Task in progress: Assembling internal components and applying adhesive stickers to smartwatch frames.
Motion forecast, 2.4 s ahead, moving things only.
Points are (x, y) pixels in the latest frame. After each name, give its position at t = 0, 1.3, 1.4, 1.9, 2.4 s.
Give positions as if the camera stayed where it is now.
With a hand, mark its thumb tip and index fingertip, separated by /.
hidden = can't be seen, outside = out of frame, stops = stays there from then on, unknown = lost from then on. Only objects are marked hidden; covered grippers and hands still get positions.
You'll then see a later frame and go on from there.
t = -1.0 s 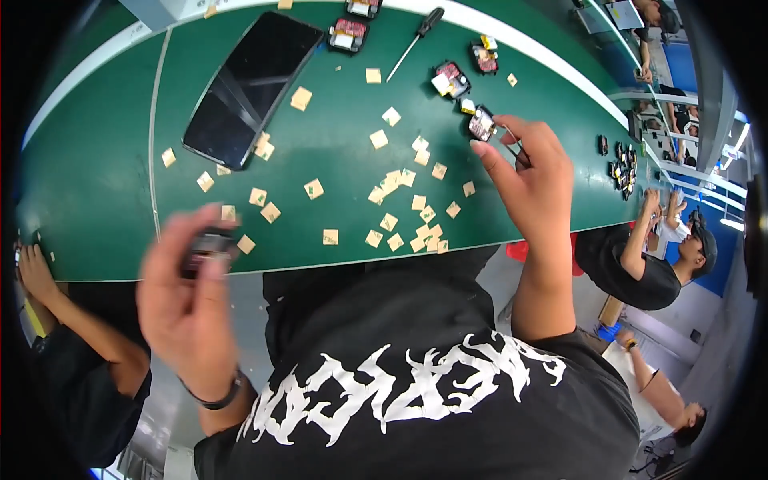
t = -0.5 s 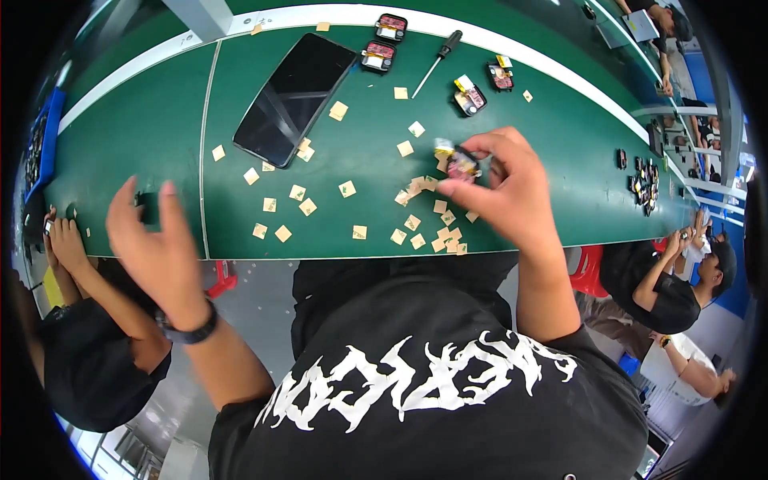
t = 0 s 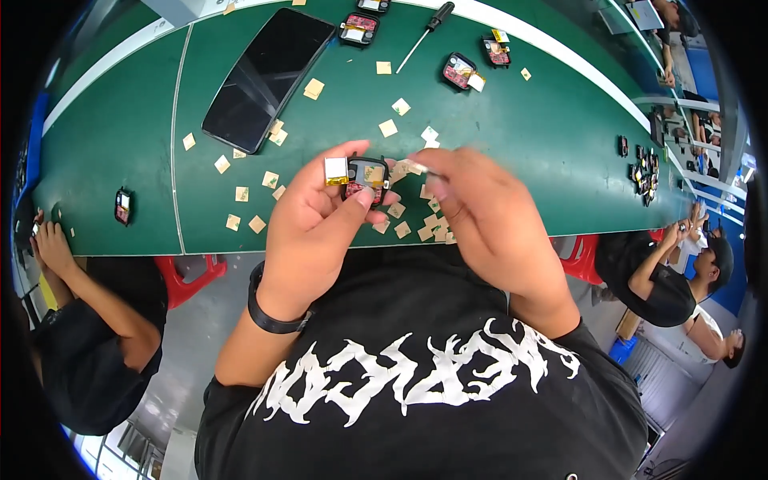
black smartwatch frame with loose silver battery: (365, 179) (369, 191) (368, 191) (366, 195) (358, 189)
metal tweezers: (430, 174) (425, 176) (426, 178) (421, 200) (414, 195)
left hand: (368, 191)/(372, 147) (370, 199)/(379, 155) (371, 199)/(377, 155) (368, 197)/(382, 159) (360, 192)/(373, 155)
right hand: (434, 189)/(422, 159) (397, 196)/(401, 187) (399, 197)/(407, 193) (402, 208)/(399, 186) (391, 201)/(398, 193)

